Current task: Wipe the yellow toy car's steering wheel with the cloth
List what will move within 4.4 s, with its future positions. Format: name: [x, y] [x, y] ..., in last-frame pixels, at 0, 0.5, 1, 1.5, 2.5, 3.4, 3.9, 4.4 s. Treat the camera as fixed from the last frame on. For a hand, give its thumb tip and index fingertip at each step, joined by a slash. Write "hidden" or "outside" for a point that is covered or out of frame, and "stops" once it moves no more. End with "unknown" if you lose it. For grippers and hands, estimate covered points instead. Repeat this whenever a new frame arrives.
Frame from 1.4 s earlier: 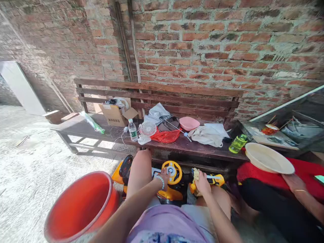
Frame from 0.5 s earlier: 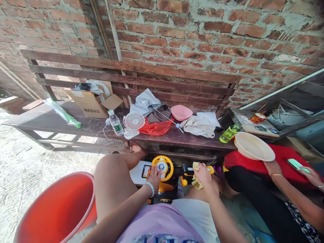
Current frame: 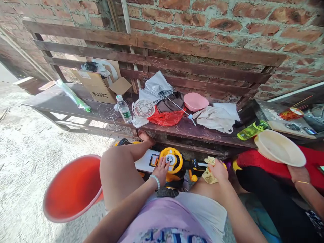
pale yellow cloth: [210, 170] [182, 147] [179, 154] [179, 160] [179, 158] [171, 175] [169, 160] [176, 165]
left hand: [165, 178]/[169, 163] [164, 177]/[168, 162] [161, 177]/[168, 162] [162, 178]/[168, 163] [168, 175]/[168, 160] [166, 174]/[167, 159] [164, 178]/[165, 156] [167, 172]/[166, 156]
right hand: [210, 164]/[212, 162] [181, 151]/[181, 143] [179, 159]/[180, 152] [181, 166]/[178, 158] [180, 164]/[176, 155] [173, 178]/[171, 171] [170, 167]/[167, 160] [177, 169]/[175, 161]

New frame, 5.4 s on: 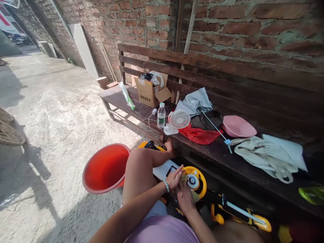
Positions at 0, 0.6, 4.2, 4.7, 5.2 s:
pale yellow cloth: [183, 180] [196, 191] hidden [188, 175] [200, 179]
left hand: [182, 173]/[184, 166] [183, 182]/[187, 170] [184, 178]/[186, 179] [186, 182]/[183, 179] [185, 180]/[184, 182]
right hand: [179, 191]/[173, 179] [202, 200]/[196, 186] unknown

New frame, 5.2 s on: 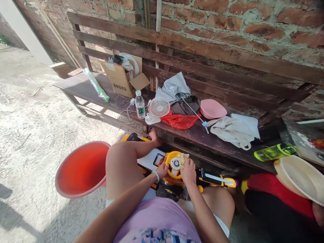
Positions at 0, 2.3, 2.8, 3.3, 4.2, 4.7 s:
pale yellow cloth: [183, 161] [180, 162] [167, 156] [182, 164] [164, 166] [180, 171]
right hand: [183, 166]/[184, 157] [178, 164]/[178, 155] [172, 160]/[165, 156] [181, 166]/[183, 159] [166, 173]/[160, 166] [184, 182]/[176, 171]

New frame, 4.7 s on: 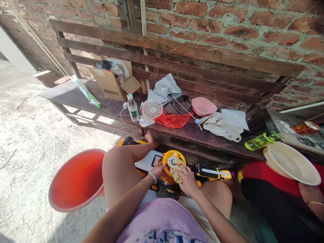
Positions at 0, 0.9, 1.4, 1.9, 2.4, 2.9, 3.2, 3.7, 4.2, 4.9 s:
pale yellow cloth: [178, 169] [177, 176] [205, 166] [216, 166] [204, 165] [215, 167] [205, 166] [211, 159] [173, 156] [171, 176]
right hand: [182, 180]/[174, 170] [175, 179]/[176, 173] [204, 167]/[205, 162] [215, 166]/[217, 167] [204, 166]/[204, 164] [213, 168]/[214, 166] [206, 169]/[206, 164] [208, 160]/[209, 156] [175, 161]/[171, 152] [175, 184]/[171, 173]

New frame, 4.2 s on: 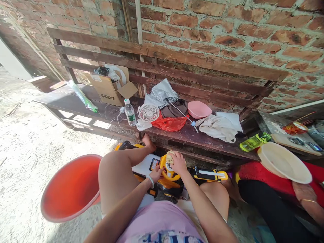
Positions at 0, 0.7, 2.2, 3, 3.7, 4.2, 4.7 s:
pale yellow cloth: [170, 159] [169, 181] [168, 179] [171, 187] [193, 178] [211, 171] [209, 168]
right hand: [172, 164]/[169, 155] [173, 189]/[169, 177] [170, 183]/[167, 174] [175, 194]/[170, 185] unknown

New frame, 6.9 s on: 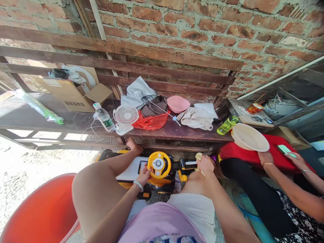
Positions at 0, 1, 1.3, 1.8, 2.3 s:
pale yellow cloth: [199, 158] [201, 163] [202, 164] [190, 171] [188, 155]

